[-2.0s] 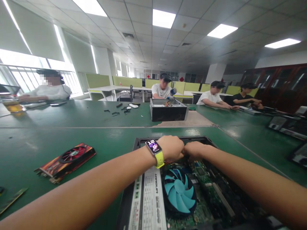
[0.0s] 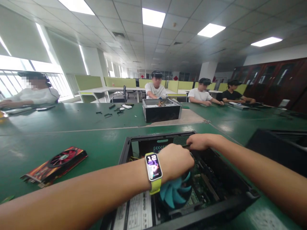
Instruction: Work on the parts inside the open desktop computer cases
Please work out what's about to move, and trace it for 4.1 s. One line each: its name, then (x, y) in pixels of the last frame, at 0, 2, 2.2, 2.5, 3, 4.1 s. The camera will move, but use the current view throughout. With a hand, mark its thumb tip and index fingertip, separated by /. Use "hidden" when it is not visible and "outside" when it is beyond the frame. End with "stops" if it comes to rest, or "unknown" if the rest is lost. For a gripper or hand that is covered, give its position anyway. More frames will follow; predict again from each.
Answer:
black computer case with teal fan: (175, 185) (177, 178) (175, 176) (175, 176) (177, 174) (172, 178)
black computer case with yellow-labelled power supply: (283, 155) (279, 165) (276, 162) (262, 156) (254, 146) (236, 123)
left hand: (182, 159)/(183, 162) (163, 168)/(167, 162) (164, 168)/(167, 161) (163, 168)/(165, 162) (165, 169)/(166, 161) (165, 170)/(169, 163)
right hand: (190, 150)/(188, 151) (281, 193)/(277, 179) (283, 187)/(276, 179) (287, 169)/(272, 171) (243, 170)/(235, 153) (182, 164)/(180, 161)

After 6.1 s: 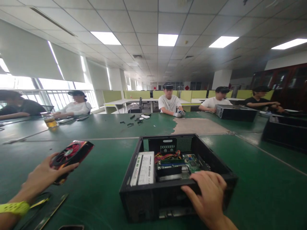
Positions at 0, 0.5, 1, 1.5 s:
black computer case with teal fan: (175, 176) (97, 154) (89, 156) (89, 156)
right hand: (185, 185)/(190, 181) (76, 190)/(85, 168) (234, 217)/(230, 209) (226, 227)/(218, 209)

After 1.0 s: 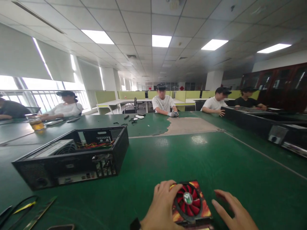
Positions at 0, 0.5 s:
left hand: outside/(184, 188) (179, 202)/(170, 186)
right hand: (217, 204)/(214, 198) (210, 214)/(205, 199)

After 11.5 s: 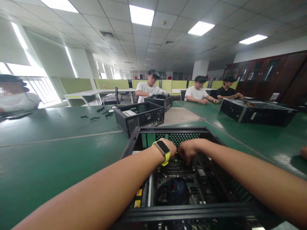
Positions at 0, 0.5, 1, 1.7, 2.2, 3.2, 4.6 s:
right hand: (188, 173)/(186, 161) (190, 177)/(189, 167) (195, 175)/(193, 169) (193, 172)/(192, 167) (190, 169)/(187, 164) (190, 173)/(187, 169) (192, 170)/(189, 168)

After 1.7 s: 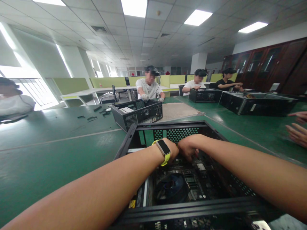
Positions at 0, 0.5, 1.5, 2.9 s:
left hand: (169, 164)/(171, 158) (167, 165)/(168, 159) (168, 171)/(169, 163) (170, 168)/(170, 163)

